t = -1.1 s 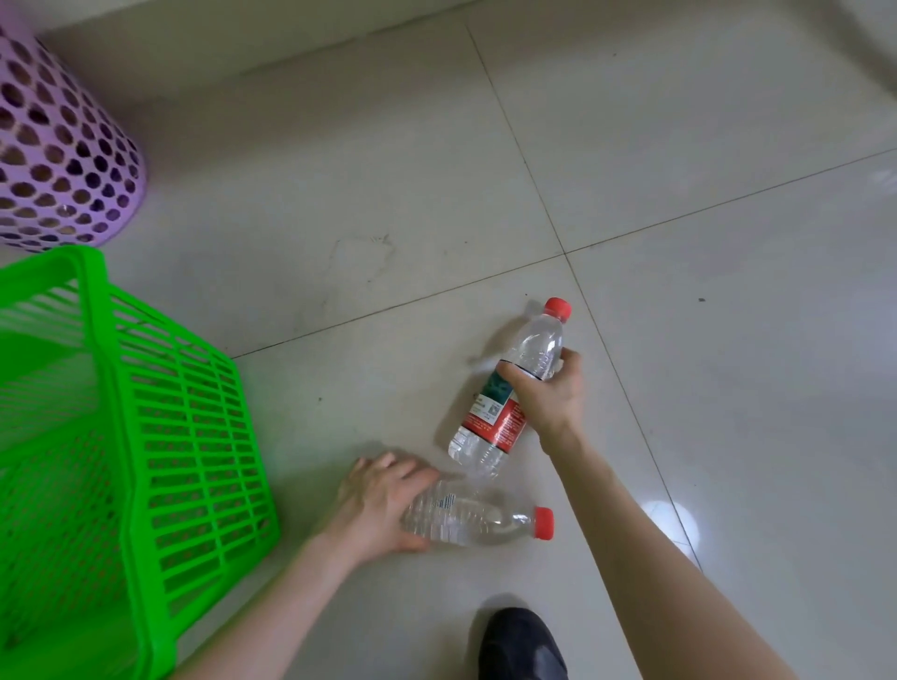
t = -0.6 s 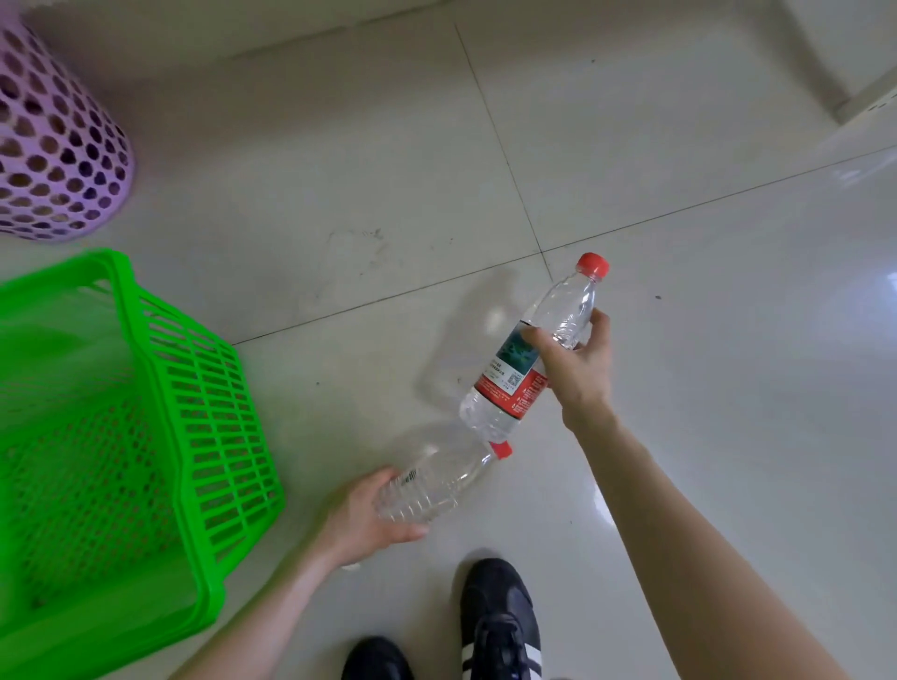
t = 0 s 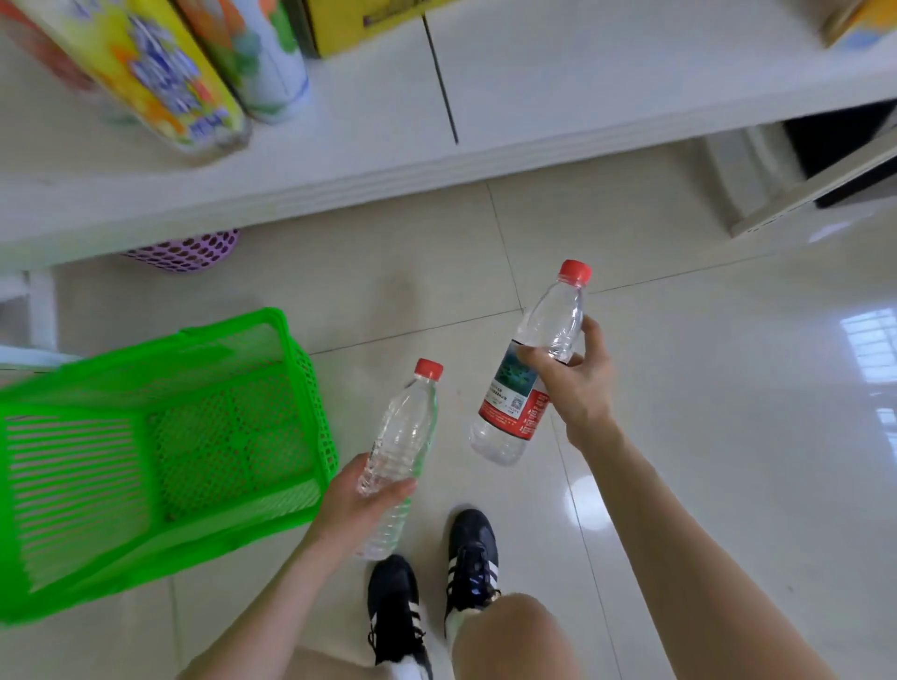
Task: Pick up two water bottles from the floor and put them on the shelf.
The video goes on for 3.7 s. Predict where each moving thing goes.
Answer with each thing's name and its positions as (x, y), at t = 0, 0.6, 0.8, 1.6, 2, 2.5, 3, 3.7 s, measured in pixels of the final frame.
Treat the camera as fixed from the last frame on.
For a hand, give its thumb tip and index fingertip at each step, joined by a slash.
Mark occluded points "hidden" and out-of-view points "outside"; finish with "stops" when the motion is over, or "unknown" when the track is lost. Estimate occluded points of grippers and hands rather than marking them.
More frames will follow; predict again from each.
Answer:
water bottle with red and green label: (530, 367) (622, 377) hidden hidden hidden hidden hidden hidden
unlabeled clear water bottle with red cap: (398, 460) outside hidden hidden hidden hidden hidden hidden
right hand: (518, 352)/(560, 318) (512, 302)/outside unknown

